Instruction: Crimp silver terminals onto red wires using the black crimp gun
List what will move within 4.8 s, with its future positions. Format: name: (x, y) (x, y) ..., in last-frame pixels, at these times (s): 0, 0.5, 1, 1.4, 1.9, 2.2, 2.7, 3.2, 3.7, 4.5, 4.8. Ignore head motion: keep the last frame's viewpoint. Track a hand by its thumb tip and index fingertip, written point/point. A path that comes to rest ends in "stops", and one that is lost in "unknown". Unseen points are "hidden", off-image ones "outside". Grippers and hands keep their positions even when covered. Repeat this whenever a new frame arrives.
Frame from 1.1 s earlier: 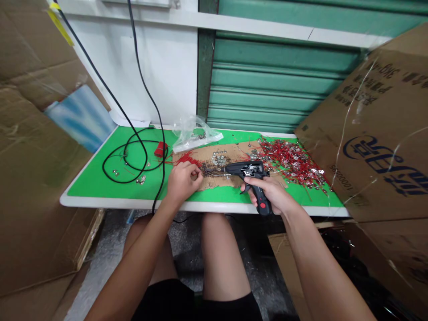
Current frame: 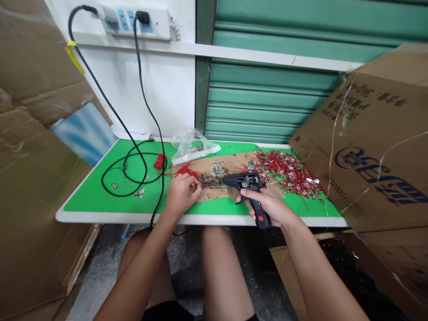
black pistol-grip crimp gun: (250, 187) (250, 188) (250, 186) (250, 187) (250, 189) (251, 190) (261, 184) (265, 183) (267, 184) (273, 181) (270, 181)
short red wire: (197, 185) (196, 186) (196, 185) (196, 185) (197, 186) (197, 186) (197, 185) (197, 184) (197, 184) (226, 170) hidden
left hand: (197, 184)/(197, 188) (197, 184)/(196, 187) (197, 184)/(197, 187) (197, 184)/(197, 187) (197, 183)/(196, 186) (198, 184)/(197, 187) (197, 184)/(198, 188) (197, 184)/(197, 187) (198, 183)/(198, 186) (228, 170)/(229, 169) (213, 165)/(212, 167)
right hand: (238, 190)/(237, 200) (237, 190)/(240, 200) (237, 190)/(240, 200) (237, 190)/(238, 199) (239, 191)/(237, 200) (243, 189)/(238, 199) (259, 182)/(250, 180) (264, 182)/(257, 179) (266, 181)/(260, 180) (273, 180)/(266, 177) (272, 180)/(265, 177)

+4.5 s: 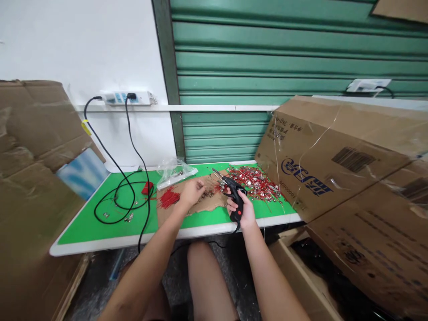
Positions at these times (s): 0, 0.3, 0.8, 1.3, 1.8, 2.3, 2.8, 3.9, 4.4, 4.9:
black pistol-grip crimp gun: (235, 191) (234, 191) (234, 191) (234, 192) (234, 191) (233, 191) (232, 191) (230, 192) (223, 196) (220, 199)
short red wire: hidden hidden hidden hidden hidden hidden (172, 195) (181, 202) stops
small silver terminal: hidden hidden hidden (196, 188) (189, 196) hidden hidden (186, 202) stops
left hand: (204, 187)/(205, 186) (192, 185)/(192, 186) (192, 190)/(194, 189) (195, 189)/(195, 192) (188, 197)/(188, 197) (178, 193)/(177, 190) (170, 198)/(171, 200) (182, 203)/(184, 203) stops
right hand: (235, 190)/(231, 189) (235, 190)/(230, 189) (234, 190)/(229, 188) (233, 190)/(230, 189) (233, 190)/(229, 188) (233, 190)/(229, 188) (232, 190)/(228, 188) (231, 192)/(225, 191) (221, 196)/(216, 199) (213, 199)/(214, 211)

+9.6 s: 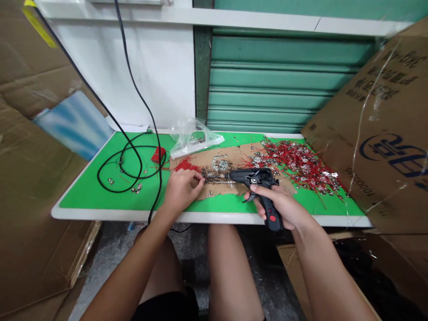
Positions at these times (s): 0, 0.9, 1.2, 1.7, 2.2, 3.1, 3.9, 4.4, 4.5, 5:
black pistol-grip crimp gun: (259, 185) (265, 180) (270, 175) (275, 176) (277, 177) (289, 174) (279, 174) stops
short red wire: (199, 180) (200, 180) (200, 180) (201, 181) (201, 178) (241, 171) hidden hidden hidden hidden
left hand: (201, 179)/(201, 181) (201, 180)/(201, 181) (202, 180)/(201, 182) (203, 180)/(201, 183) (202, 180)/(202, 181) (240, 173)/(240, 176) (213, 160)/(212, 167) (219, 168)/(219, 169) (221, 168)/(220, 166) (221, 165)/(222, 166)
right hand: (247, 185)/(246, 197) (262, 178)/(252, 178) (271, 176)/(260, 174) (275, 176)/(263, 173) (278, 173)/(270, 172) (289, 174)/(281, 170) (280, 173)/(275, 168) stops

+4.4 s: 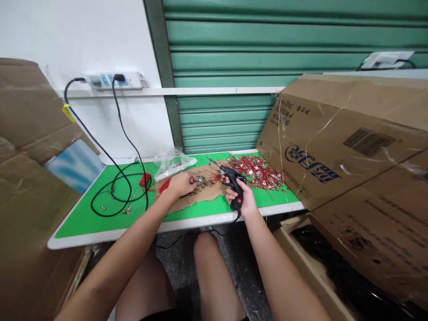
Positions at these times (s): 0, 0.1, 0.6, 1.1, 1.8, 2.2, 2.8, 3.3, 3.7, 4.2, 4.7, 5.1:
black pistol-grip crimp gun: (233, 181) (234, 180) (233, 180) (233, 181) (233, 180) (232, 180) (232, 180) (230, 179) (228, 179) (219, 184) (217, 188) (217, 188)
short red wire: hidden hidden hidden hidden hidden (166, 185) (177, 190) stops
small silver terminal: hidden hidden hidden (195, 178) hidden hidden hidden hidden hidden (179, 191) stops
left hand: (194, 182)/(195, 184) (196, 182)/(196, 181) (196, 180)/(197, 180) (193, 178)/(194, 180) (170, 188)/(170, 188) (167, 185)/(168, 186) (177, 192)/(180, 190) (176, 192)/(179, 190) (177, 191)/(178, 192) (177, 191)/(178, 193) stops
right hand: (233, 178)/(229, 177) (233, 179)/(229, 177) (232, 179)/(229, 176) (233, 180)/(229, 177) (233, 181)/(229, 177) (233, 181)/(229, 177) (232, 180)/(228, 177) (231, 179)/(225, 179) (230, 179)/(224, 179) (215, 184)/(214, 190) (210, 188)/(212, 198) (210, 188)/(213, 199)

